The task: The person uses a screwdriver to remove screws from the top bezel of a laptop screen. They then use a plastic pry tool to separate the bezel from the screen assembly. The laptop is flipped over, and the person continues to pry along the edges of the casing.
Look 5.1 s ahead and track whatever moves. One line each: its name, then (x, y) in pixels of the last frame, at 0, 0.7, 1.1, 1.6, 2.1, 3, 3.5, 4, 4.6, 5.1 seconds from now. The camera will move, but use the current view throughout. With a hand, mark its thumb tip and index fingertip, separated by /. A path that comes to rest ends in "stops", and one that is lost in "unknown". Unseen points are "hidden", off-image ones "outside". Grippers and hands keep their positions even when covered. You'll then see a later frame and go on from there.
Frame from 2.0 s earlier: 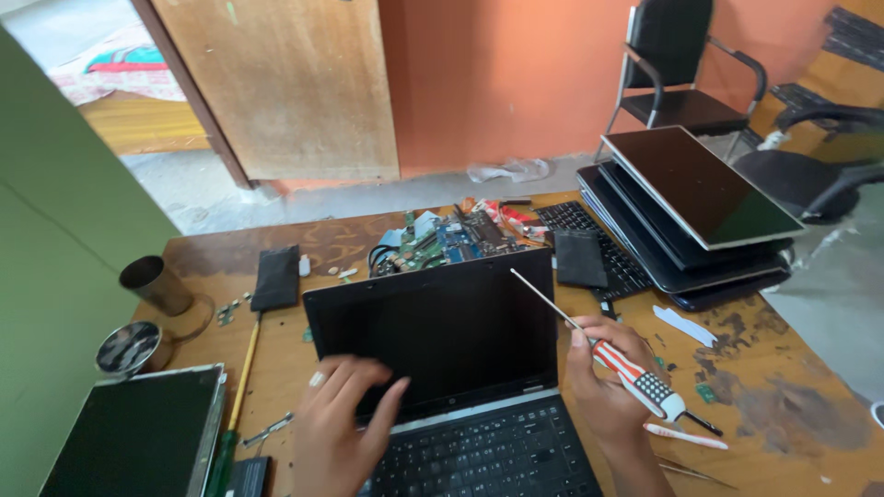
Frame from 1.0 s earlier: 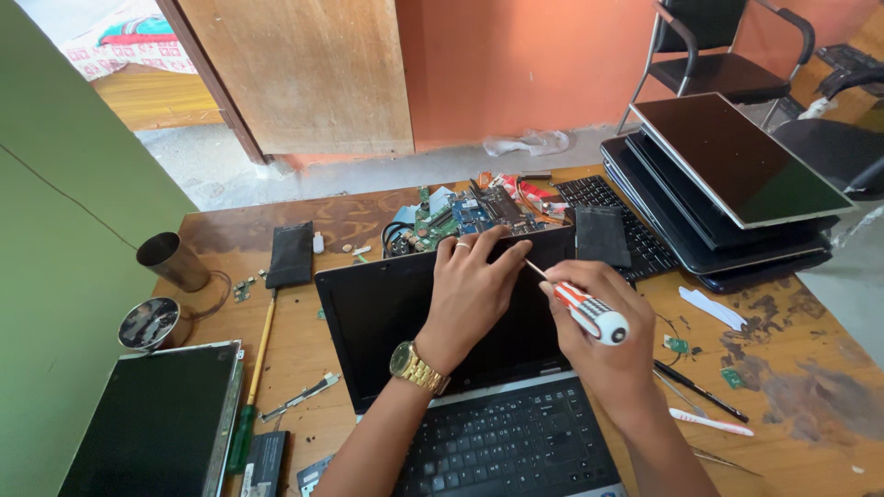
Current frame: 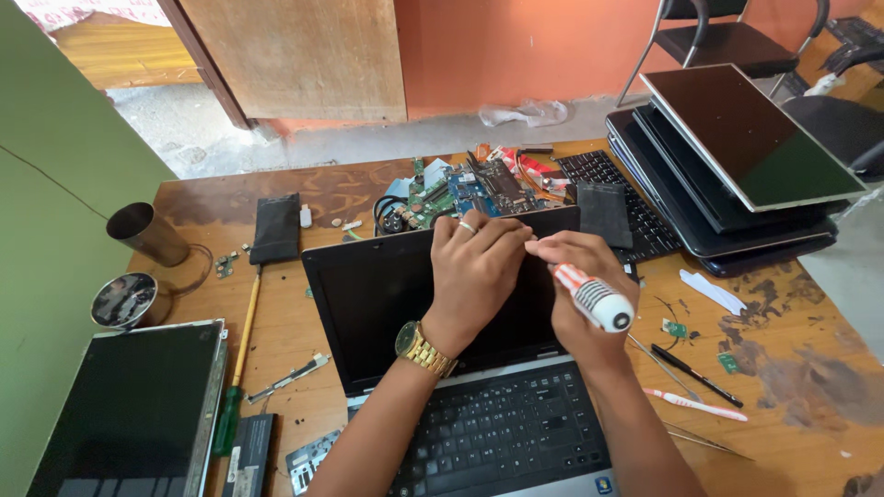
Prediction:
screwdriver with American flag handle: (568, 277) (563, 330) (566, 331) (574, 332) (640, 390) (675, 425) (680, 426) (712, 423) (648, 374) (660, 361)
left hand: (524, 241)/(526, 234) (532, 270)/(528, 265) (532, 272)/(533, 265) (541, 273)/(535, 268) (523, 253)/(512, 247) (520, 225)/(516, 232) (462, 226)/(457, 233) (315, 428)/(300, 427) (319, 461)/(309, 454) (323, 461)/(316, 455)
right hand: (548, 263)/(543, 247) (529, 303)/(539, 291) (538, 304)/(543, 296) (540, 302)/(553, 297) (590, 350)/(606, 348) (622, 382)/(640, 382) (632, 386)/(650, 390) (670, 406)/(680, 399) (655, 385)/(666, 374) (602, 297)/(626, 277)

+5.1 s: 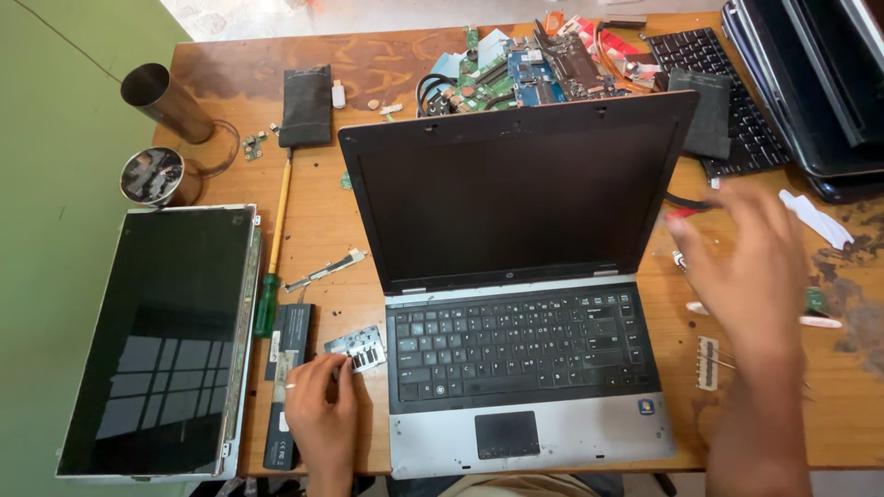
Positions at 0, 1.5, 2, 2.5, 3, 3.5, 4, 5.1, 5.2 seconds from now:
left hand: (347, 366)/(340, 360) (352, 362)/(343, 360) (347, 366)/(340, 360) (370, 317)/(362, 311) (499, 137)/(490, 119) (490, 136)/(490, 124) (499, 131)/(490, 127) (537, 131)/(531, 123) (545, 129)/(541, 120)
right hand: (675, 224)/(711, 200) (597, 113)/(618, 100) (585, 113)/(617, 96) (615, 108)/(619, 93) (589, 151)/(616, 98) (550, 148)/(554, 106) (548, 132)/(549, 109) (582, 137)/(591, 119) (583, 137)/(593, 118)

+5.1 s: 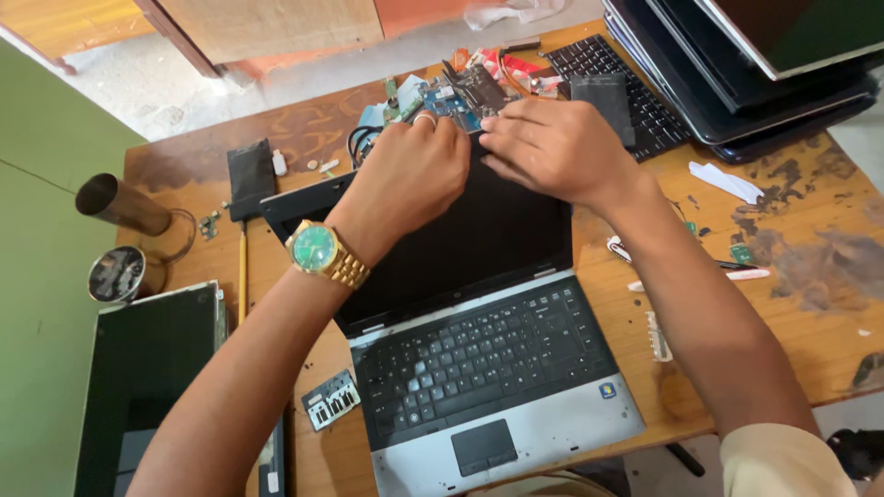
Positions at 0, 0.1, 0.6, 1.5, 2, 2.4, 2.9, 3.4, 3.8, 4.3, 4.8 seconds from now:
silver HP laptop: (460, 302) (460, 302) (469, 299) (478, 296) stops
left hand: (451, 160)/(444, 154) (457, 157)/(451, 150) (460, 159)/(459, 147) (509, 154)/(495, 127) (513, 150)/(500, 122) (515, 150)/(503, 121) (515, 151)/(506, 119) (522, 141)/(525, 119) (526, 143)/(535, 113) (535, 140)/(537, 116) (530, 147)/(543, 105)
right hand: (490, 158)/(490, 141) (490, 157)/(491, 140) (520, 152)/(518, 123) (521, 141)/(520, 108) (544, 144)/(566, 92) (555, 137)/(572, 96) (561, 139)/(574, 122) (563, 140)/(576, 110) (567, 139)/(582, 105) (553, 132)/(577, 98) (553, 132)/(575, 100)

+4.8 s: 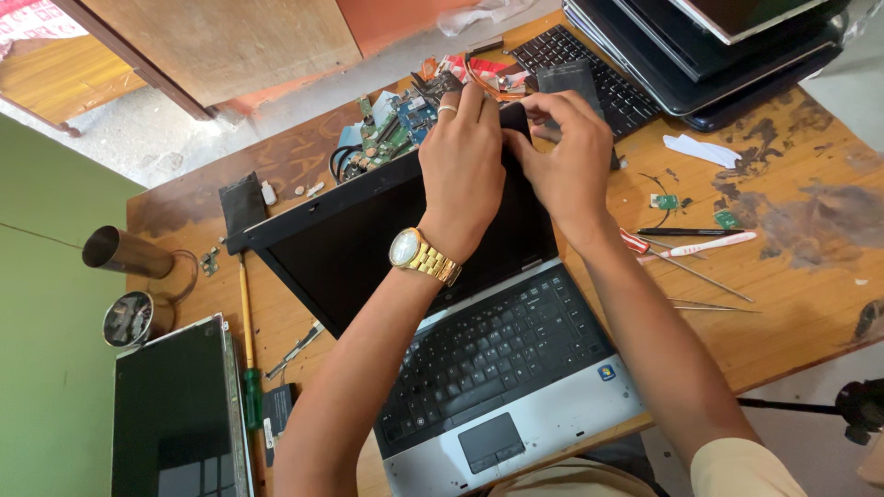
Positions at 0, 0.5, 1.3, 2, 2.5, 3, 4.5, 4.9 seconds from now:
left hand: (485, 152)/(489, 111) (487, 142)/(488, 109) (492, 142)/(507, 113) (489, 141)/(506, 101) (496, 139)/(496, 113) (503, 131)/(502, 108) stops
right hand: (505, 134)/(520, 101) (507, 132)/(520, 105) (508, 133)/(522, 105) (511, 133)/(515, 97) (529, 125)/(515, 103) stops

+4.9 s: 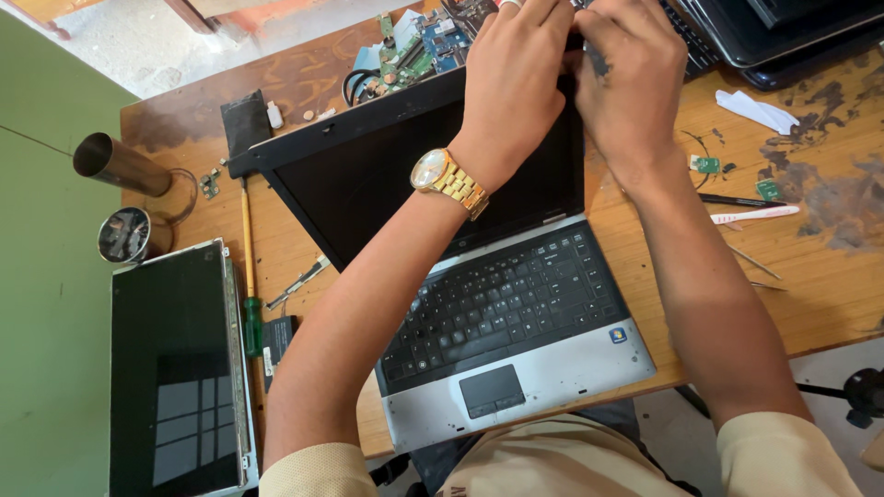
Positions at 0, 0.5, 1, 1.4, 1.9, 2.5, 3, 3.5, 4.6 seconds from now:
silver HP laptop: (468, 253) (467, 262) (464, 256) (484, 301) (490, 309) (488, 303) (484, 307) (487, 308) (476, 278)
thin metal pry tool: (692, 212) (692, 212) (692, 212) (692, 212) (692, 212) (692, 212) (692, 212) (702, 216) (860, 225)
left hand: (551, 64)/(565, 29) (524, 77)/(536, 39) (431, 144)/(423, 120) (478, 312)/(491, 284) (469, 386)/(456, 365) (348, 394)/(313, 392) (343, 377)/(305, 373) (350, 395)/(326, 367) (324, 321)/(317, 286)
right hand: (588, 47)/(579, 23) (557, 71)/(567, 5) (530, 170)/(592, 72) (579, 250)/(622, 223) (596, 287)/(629, 253) (660, 327)/(711, 312) (762, 276)/(772, 272) (718, 240)/(729, 239) (857, 239)/(880, 215)

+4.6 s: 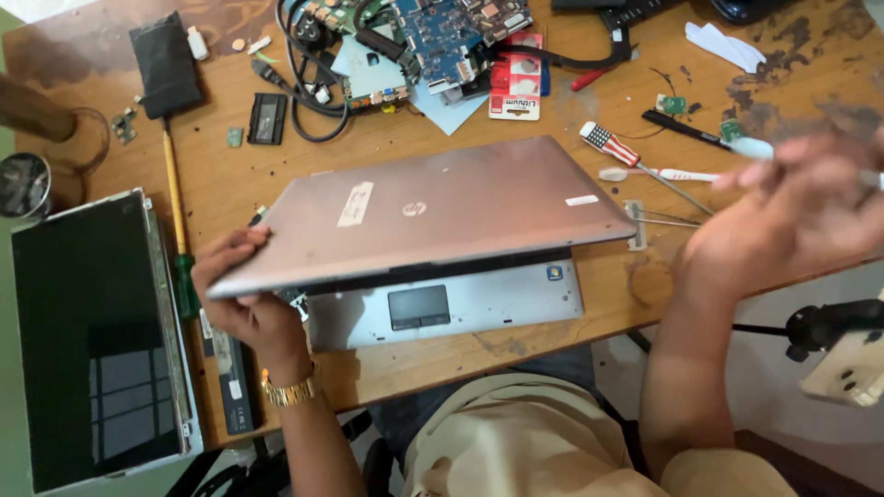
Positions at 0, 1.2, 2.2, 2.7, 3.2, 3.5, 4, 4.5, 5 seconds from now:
silver HP laptop: (424, 235) (397, 233) (386, 220) (385, 223) (387, 227) (391, 224) stops
thin metal pry tool: (815, 164) (694, 293) (701, 281) (660, 320) (710, 259) (647, 334) (710, 261) (622, 337) (717, 177)
left hand: (250, 292)/(244, 252) (253, 330)/(238, 321) (458, 236)/(459, 213) (457, 234)/(465, 218) (455, 245)/(466, 221) (457, 241)/(469, 218) stops
right hand: (812, 180)/(836, 153) (623, 247)/(635, 239) (617, 217)/(619, 234) (589, 239)/(607, 251) (595, 223)/(605, 231) (569, 249)/(586, 260) (597, 219)/(599, 232) (556, 252)/(571, 263) (601, 198)/(602, 206)

